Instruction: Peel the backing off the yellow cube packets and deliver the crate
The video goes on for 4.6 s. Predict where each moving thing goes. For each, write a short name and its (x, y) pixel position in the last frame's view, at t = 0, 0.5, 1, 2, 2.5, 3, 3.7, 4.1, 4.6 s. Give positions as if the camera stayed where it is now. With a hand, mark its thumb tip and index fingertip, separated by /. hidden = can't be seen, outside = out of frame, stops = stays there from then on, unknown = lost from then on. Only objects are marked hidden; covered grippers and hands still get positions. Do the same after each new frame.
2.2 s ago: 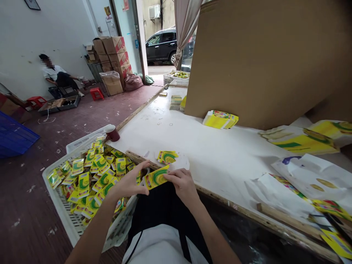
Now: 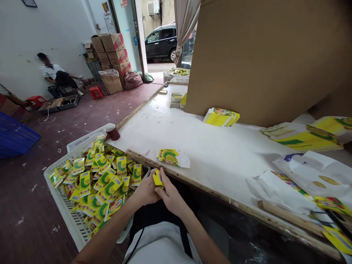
yellow and green packet box: (158, 178) (157, 180) (127, 175) hidden hidden hidden hidden hidden hidden
yellow and green packet box: (172, 157) (172, 157) (169, 157) (144, 173) (142, 174) (150, 170) (159, 174) (155, 171) (158, 178)
left hand: (160, 192)/(166, 180) (158, 191)/(155, 174) (129, 187)/(122, 172) (146, 168)/(146, 164) (141, 167)/(143, 166) (143, 166)/(147, 174) (164, 189)/(160, 167) (161, 181)/(153, 167) (164, 185)/(155, 164)
right hand: (156, 186)/(157, 168) (164, 184)/(158, 180) (169, 167)/(172, 155) (147, 189)/(152, 177) (144, 190)/(149, 182) (151, 181)/(158, 180) (166, 174)/(158, 174) (164, 178)/(167, 168) (171, 176)/(160, 176)

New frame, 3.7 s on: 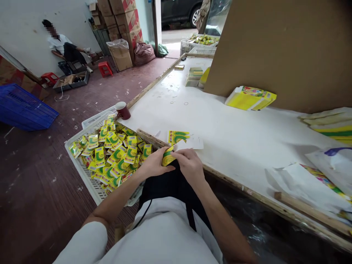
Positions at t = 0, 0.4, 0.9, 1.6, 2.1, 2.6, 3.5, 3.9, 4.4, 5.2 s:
yellow and green packet box: (170, 154) (166, 152) (169, 158) (168, 157) (169, 157) (166, 156) (129, 153) hidden hidden hidden
yellow and green packet box: (181, 137) (181, 137) (181, 137) (181, 137) (181, 137) (181, 137) (179, 139) (160, 148) (164, 150) (168, 154)
left hand: (173, 169)/(171, 148) (170, 161)/(163, 148) (173, 165)/(165, 144) (171, 167)/(173, 152) (167, 165)/(166, 151) (164, 163)/(165, 149) (132, 158)/(122, 146) (160, 145)/(166, 140) (158, 147)/(158, 146) (170, 161)/(164, 141)
right hand: (177, 155)/(169, 154) (175, 158)/(178, 149) (182, 157)/(170, 156) (167, 163)/(169, 146) (174, 164)/(168, 158) (173, 162)/(166, 156) (187, 148)/(185, 140) (167, 160)/(173, 150) (167, 157)/(166, 154) (176, 156)/(179, 149)

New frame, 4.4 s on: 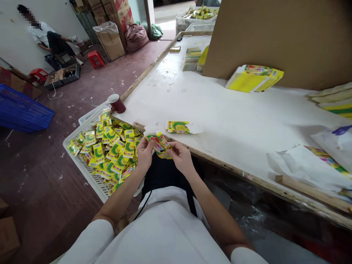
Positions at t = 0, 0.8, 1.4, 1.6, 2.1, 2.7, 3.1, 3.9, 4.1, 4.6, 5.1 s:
yellow and green packet box: (159, 144) (164, 148) (171, 154) (171, 155) (168, 147) (167, 152) (164, 147) hidden hidden hidden hidden
yellow and green packet box: (181, 127) (181, 127) (181, 127) (181, 127) (181, 127) (181, 127) (181, 127) (177, 128) (177, 127) (153, 140) (161, 141)
left hand: (154, 141)/(155, 139) (169, 154)/(160, 134) (171, 159)/(169, 147) (168, 161)/(170, 149) (166, 156)/(165, 143) (167, 159)/(167, 145) (164, 157)/(164, 142) (160, 151)/(159, 143) (170, 151)/(170, 143) (146, 132)/(156, 132) (154, 139)/(159, 132)
right hand: (164, 150)/(164, 147) (173, 148)/(176, 141) (171, 149)/(169, 144) (169, 152)/(165, 143) (169, 154)/(165, 145) (170, 157)/(165, 153) (163, 154)/(161, 143) (183, 135)/(184, 127) (183, 135)/(185, 127) (157, 155)/(164, 145) (165, 149)/(167, 140)

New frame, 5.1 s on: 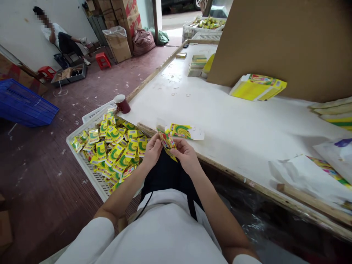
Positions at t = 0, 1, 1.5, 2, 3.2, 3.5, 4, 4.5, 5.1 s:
yellow and green packet box: (167, 142) (163, 152) (170, 149) (171, 154) (169, 147) (165, 147) (132, 137) hidden hidden
yellow and green packet box: (184, 131) (184, 131) (184, 131) (184, 131) (184, 131) (184, 131) (181, 131) (162, 139) (163, 146)
left hand: (160, 139)/(164, 133) (167, 164)/(166, 138) (171, 159)/(169, 136) (172, 161)/(171, 145) (166, 155)/(167, 142) (164, 156)/(164, 142) (136, 146)/(127, 134) (161, 142)/(161, 133) (161, 142)/(160, 140)
right hand: (170, 149)/(171, 141) (175, 149)/(166, 151) (179, 143)/(179, 139) (175, 149)/(171, 148) (172, 154)/(168, 148) (170, 153)/(166, 149) (182, 138)/(186, 128) (168, 151)/(175, 141) (169, 150)/(170, 147)

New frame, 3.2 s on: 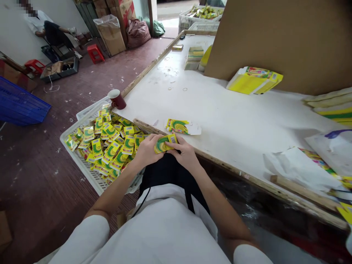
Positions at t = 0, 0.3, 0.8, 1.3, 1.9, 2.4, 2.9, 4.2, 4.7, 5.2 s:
yellow and green packet box: (166, 143) (162, 143) (128, 134) hidden hidden hidden hidden hidden hidden hidden
yellow and green packet box: (180, 126) (180, 126) (178, 126) (158, 134) (160, 141) (164, 143) (165, 148) (166, 147) (134, 134) hidden
yellow and green packet box: hidden hidden hidden (180, 127) (180, 127) (180, 127) (180, 127) (180, 127) (178, 125) (169, 129)
left hand: (163, 151)/(164, 137) (161, 152)/(161, 138) (133, 143)/(123, 130) (158, 138)/(158, 129) (157, 138)/(157, 136) (171, 152)/(164, 136) (171, 155)/(162, 132) (165, 156)/(164, 142) (137, 143)/(130, 131) (164, 144)/(161, 131)
right hand: (169, 150)/(165, 143) (168, 148)/(163, 145) (179, 133)/(183, 123) (165, 147)/(172, 137) (166, 146)/(167, 142) (173, 144)/(167, 141) (173, 141)/(171, 148) (171, 153)/(165, 147) (179, 133)/(182, 121) (170, 140)/(179, 133)

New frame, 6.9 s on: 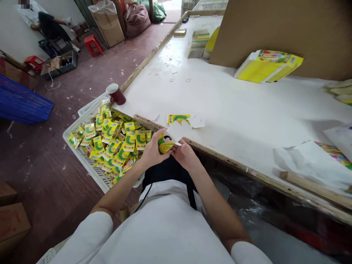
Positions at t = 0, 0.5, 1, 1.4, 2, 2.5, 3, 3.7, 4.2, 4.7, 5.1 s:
yellow and green packet box: (182, 120) (182, 120) (182, 120) (182, 120) (182, 120) (182, 120) (182, 120) (175, 120) (147, 135) (161, 140) (165, 137)
left hand: (169, 151)/(165, 130) (169, 155)/(171, 140) (165, 150)/(164, 137) (166, 152)/(165, 138) (164, 151)/(163, 138) (164, 151)/(163, 137) (165, 148)/(163, 134) (156, 144)/(147, 127) (133, 126)/(150, 127) (154, 137)/(154, 124) (175, 145)/(164, 128)
right hand: (181, 142)/(169, 138) (167, 148)/(166, 133) (171, 148)/(166, 141) (171, 149)/(166, 146) (168, 149)/(164, 145) (167, 148)/(164, 141) (167, 144)/(171, 127) (178, 129)/(183, 124) (152, 149)/(158, 141) (173, 140)/(169, 141) (175, 145)/(169, 136)

